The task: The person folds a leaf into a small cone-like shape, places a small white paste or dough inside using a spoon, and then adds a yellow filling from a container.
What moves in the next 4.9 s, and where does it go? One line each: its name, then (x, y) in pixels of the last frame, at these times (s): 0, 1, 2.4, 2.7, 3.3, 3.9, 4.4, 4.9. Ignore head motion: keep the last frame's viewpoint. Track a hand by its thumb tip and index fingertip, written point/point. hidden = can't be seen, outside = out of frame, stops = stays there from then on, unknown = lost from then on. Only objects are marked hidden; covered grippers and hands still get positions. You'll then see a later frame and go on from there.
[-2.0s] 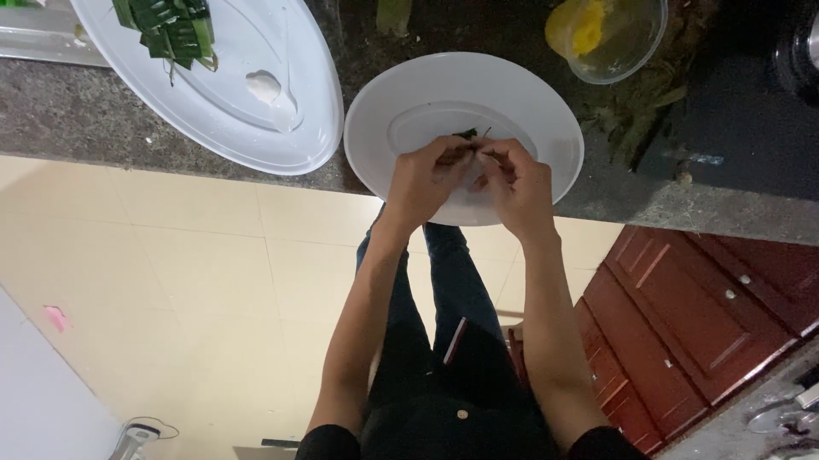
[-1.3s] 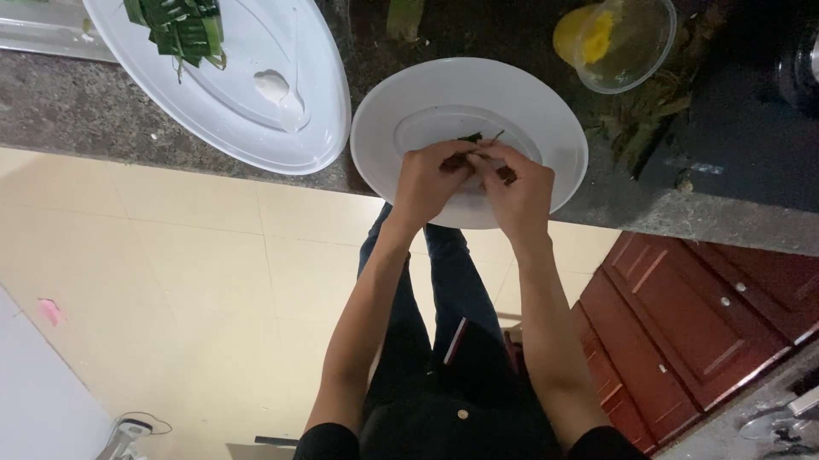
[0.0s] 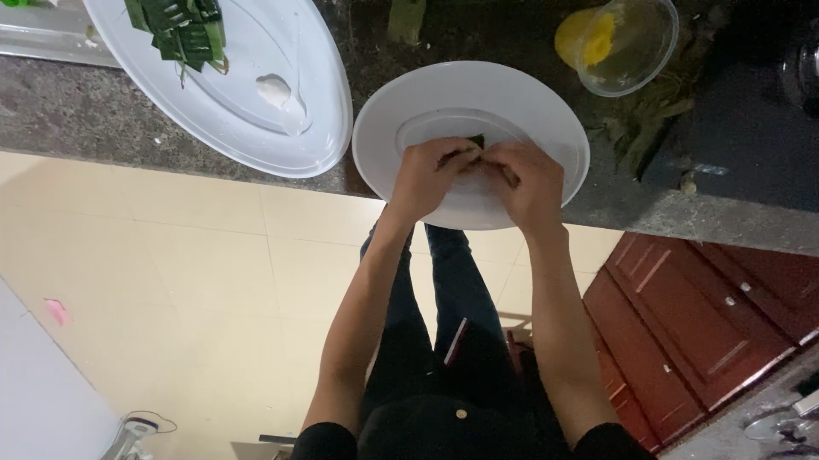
small folded leaf packet: (475, 143) (467, 142) (466, 144) (468, 147) (473, 147) (468, 156) (469, 159) (454, 152)
left hand: (472, 148)/(475, 139) (461, 163)/(466, 151) (457, 159)/(460, 154) (459, 153)/(459, 146) (455, 149)/(453, 145) (447, 158)/(448, 161) (447, 161)/(448, 167) (424, 160)/(431, 161)
right hand: (482, 160)/(483, 155) (475, 151)/(479, 143) (479, 153)/(480, 154) (489, 152)/(493, 150) (502, 149)/(506, 154) (505, 159)/(507, 164) (525, 154)/(510, 163) (464, 157)/(457, 160)

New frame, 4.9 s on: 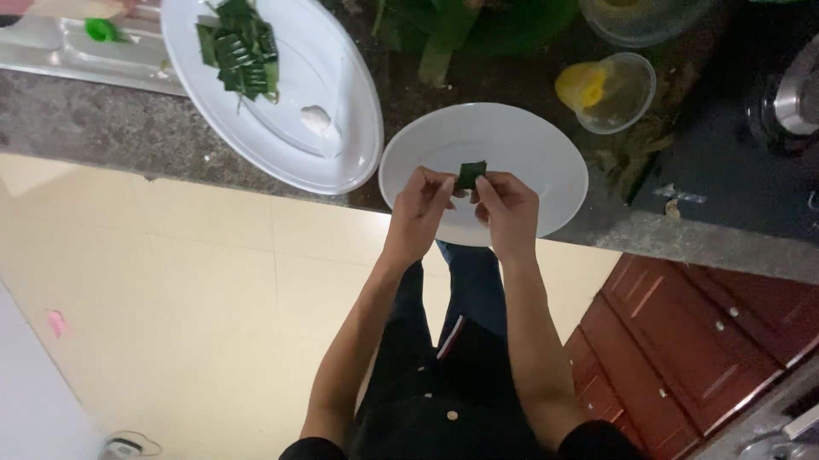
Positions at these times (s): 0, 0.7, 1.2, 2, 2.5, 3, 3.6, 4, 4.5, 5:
small folded leaf packet: (472, 175) (428, 174) (331, 142) (199, 66) (204, 43) (204, 43) hidden hidden hidden hidden
left hand: (450, 180)/(455, 181) (428, 181)/(425, 166) (304, 148)/(326, 145) (190, 68)/(182, 60) (232, 69)/(213, 53) (359, 170)/(355, 148) (394, 41)/(391, 7) outside outside outside
right hand: (481, 179)/(475, 181) (459, 176)/(449, 183) (452, 169)/(451, 175) (448, 162)/(454, 166) (447, 161)/(453, 166) (455, 166)/(464, 169) (439, 177)/(458, 174) (435, 175)/(455, 167) (432, 180)/(453, 170) (431, 181)/(451, 172)

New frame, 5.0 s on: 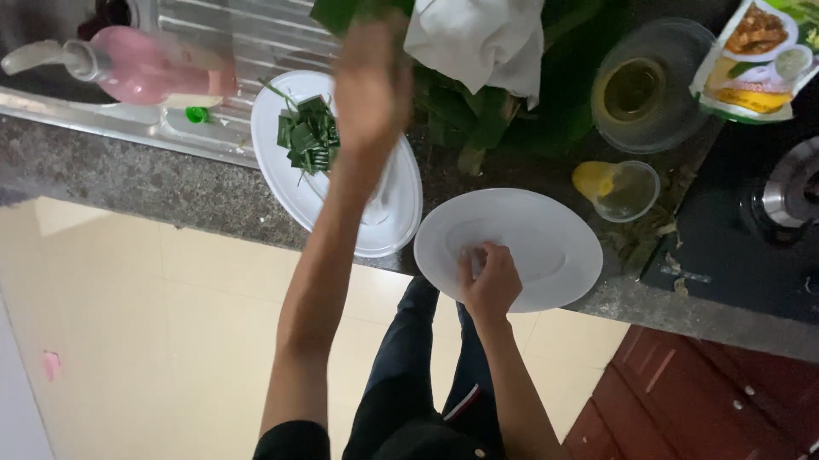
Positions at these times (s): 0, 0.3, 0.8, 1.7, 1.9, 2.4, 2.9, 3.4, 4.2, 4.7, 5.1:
wide banana leaf piece: hidden hidden hidden hidden hidden (433, 18) (442, 3) (545, 200) (492, 250) (572, 214) (492, 204)
crumpled white cloth: (479, 38) (479, 38) (479, 38) (560, 52) (560, 88) stops
long thin leaf sliver: (408, 21) (394, 6) (394, 6) hidden hidden hidden hidden hidden hidden hidden hidden
left hand: (401, 60)/(403, 25) (494, 135)/(478, 127) (436, 80)/(418, 51) (461, 52)/(433, 19) (463, 61)/(440, 40) (479, 63)/(445, 40) (422, 39)/(414, 26) (466, 283)/(474, 268) (492, 248)/(479, 223) (490, 277)/(487, 247) (479, 281)/(486, 265)
right hand: (460, 250)/(478, 243) (465, 249)/(483, 245) (463, 248)/(480, 243) (462, 248)/(480, 242) (462, 248)/(478, 244) (461, 250)/(476, 245) (462, 266)/(478, 254) (588, 281)/(547, 266) (515, 240)/(514, 239) (543, 279)/(573, 264) (535, 283)/(537, 265)

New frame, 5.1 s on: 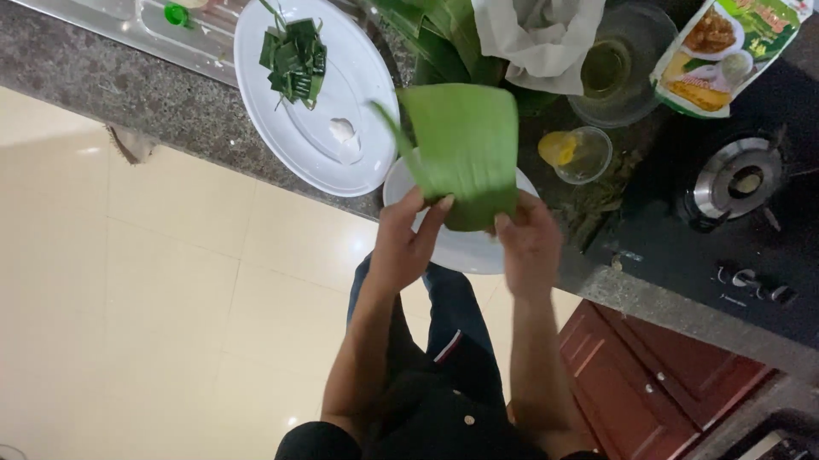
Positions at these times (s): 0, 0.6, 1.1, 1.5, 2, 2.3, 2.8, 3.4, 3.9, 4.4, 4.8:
wide banana leaf piece: (463, 153) (495, 138) (496, 138) (458, 155) (364, 88) (475, 60) stops
short banana leaf strip: hidden hidden hidden (496, 166) (534, 195) (518, 210) (463, 197) (475, 185) (473, 190) (479, 185) (470, 188)
white plastic spoon: (351, 147) (351, 147) (351, 147) (351, 147) (351, 147) (351, 147) (351, 147) (351, 147) (349, 145) (350, 150) (576, 162)
left hand: (443, 206)/(451, 191) (470, 208)/(467, 194) (468, 211)/(463, 202) (449, 224)/(451, 223) (381, 147)/(398, 151) (481, 210)/(468, 190) (429, 201)/(433, 195) (434, 209)/(433, 196) (427, 208)/(428, 206) (428, 200)/(429, 185) (437, 205)/(431, 188)
right hand: (493, 219)/(496, 204) (484, 200)/(481, 194) (482, 205)/(484, 204) (493, 201)/(490, 198) (528, 229)/(524, 228) (492, 236)/(496, 232) (478, 217)/(484, 208) (407, 181)/(398, 176) (362, 140)/(348, 138) (370, 165)/(366, 160) (568, 196)/(563, 191)

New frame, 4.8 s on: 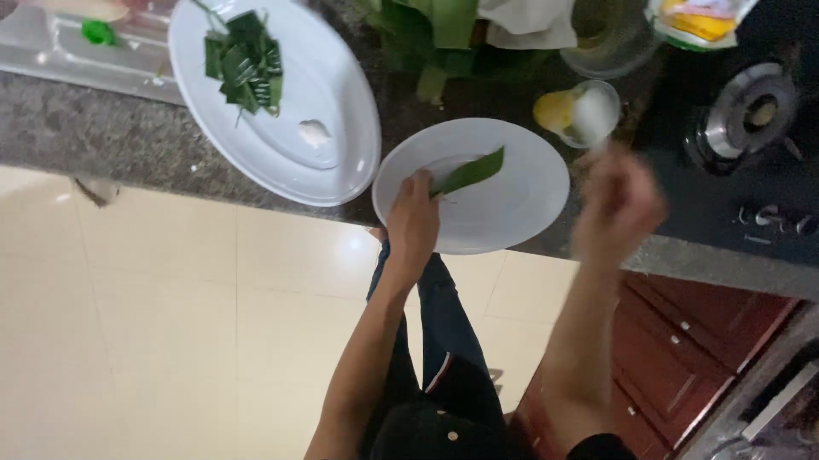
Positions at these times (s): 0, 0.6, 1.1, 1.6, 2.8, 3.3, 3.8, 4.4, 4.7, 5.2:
white plastic spoon: (591, 125) (594, 49) (570, 139) (469, 187) (473, 179) (458, 197) (476, 178) (489, 173) (478, 173) (478, 176)
left hand: (436, 196)/(427, 179) (436, 193)/(434, 177) (438, 193)/(435, 177) (445, 192)/(436, 191) stops
right hand: (590, 166)/(582, 161) (645, 60)/(631, 61) (609, 173)/(601, 170) (492, 220)/(484, 201) (494, 217)/(488, 203) (479, 228)/(475, 217) (504, 202)/(496, 202) (504, 206)/(499, 193) (491, 210)/(485, 199) (495, 210)/(489, 195)

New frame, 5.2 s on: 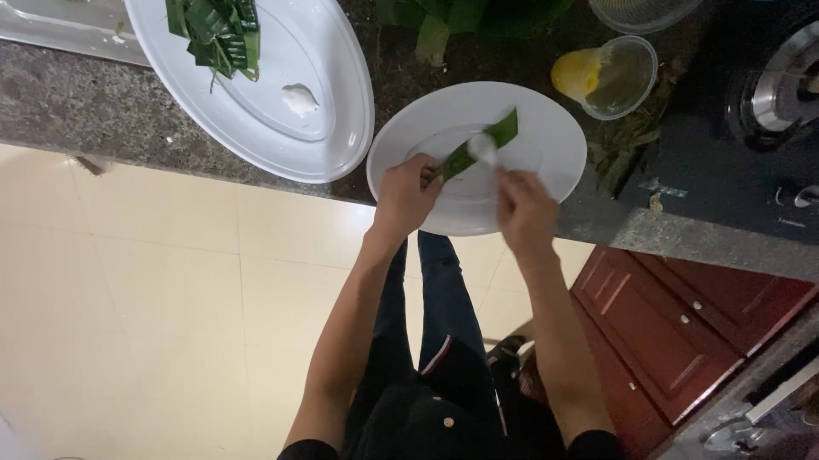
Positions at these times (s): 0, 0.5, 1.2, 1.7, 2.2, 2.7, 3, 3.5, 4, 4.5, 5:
white plastic spoon: (484, 149) (457, 163) (453, 167) (309, 145) (264, 148) (281, 142) (286, 133) (290, 129) (284, 134) (280, 139) (283, 143)
large white oval platter: (252, 65) (252, 65) (252, 65) (252, 65) (265, 76) (265, 77) (266, 81) (273, 82) (280, 81) stops
left hand: (439, 178)/(435, 168) (439, 177)/(435, 165) (436, 181)/(435, 163) (271, 183)/(223, 174) (271, 162)/(215, 153) (270, 163)/(210, 151) (265, 161)/(207, 151) (254, 155)/(193, 138) (251, 149)/(197, 128) stops
right hand: (502, 188)/(495, 172) (484, 194)/(475, 184) (479, 190)/(482, 179) (333, 156)/(323, 157) (271, 159)/(268, 157) (302, 156)/(289, 155) (307, 148)/(295, 147) (317, 141)/(305, 136) (309, 139)/(296, 138) (308, 149)/(290, 148) (316, 151)/(300, 143)

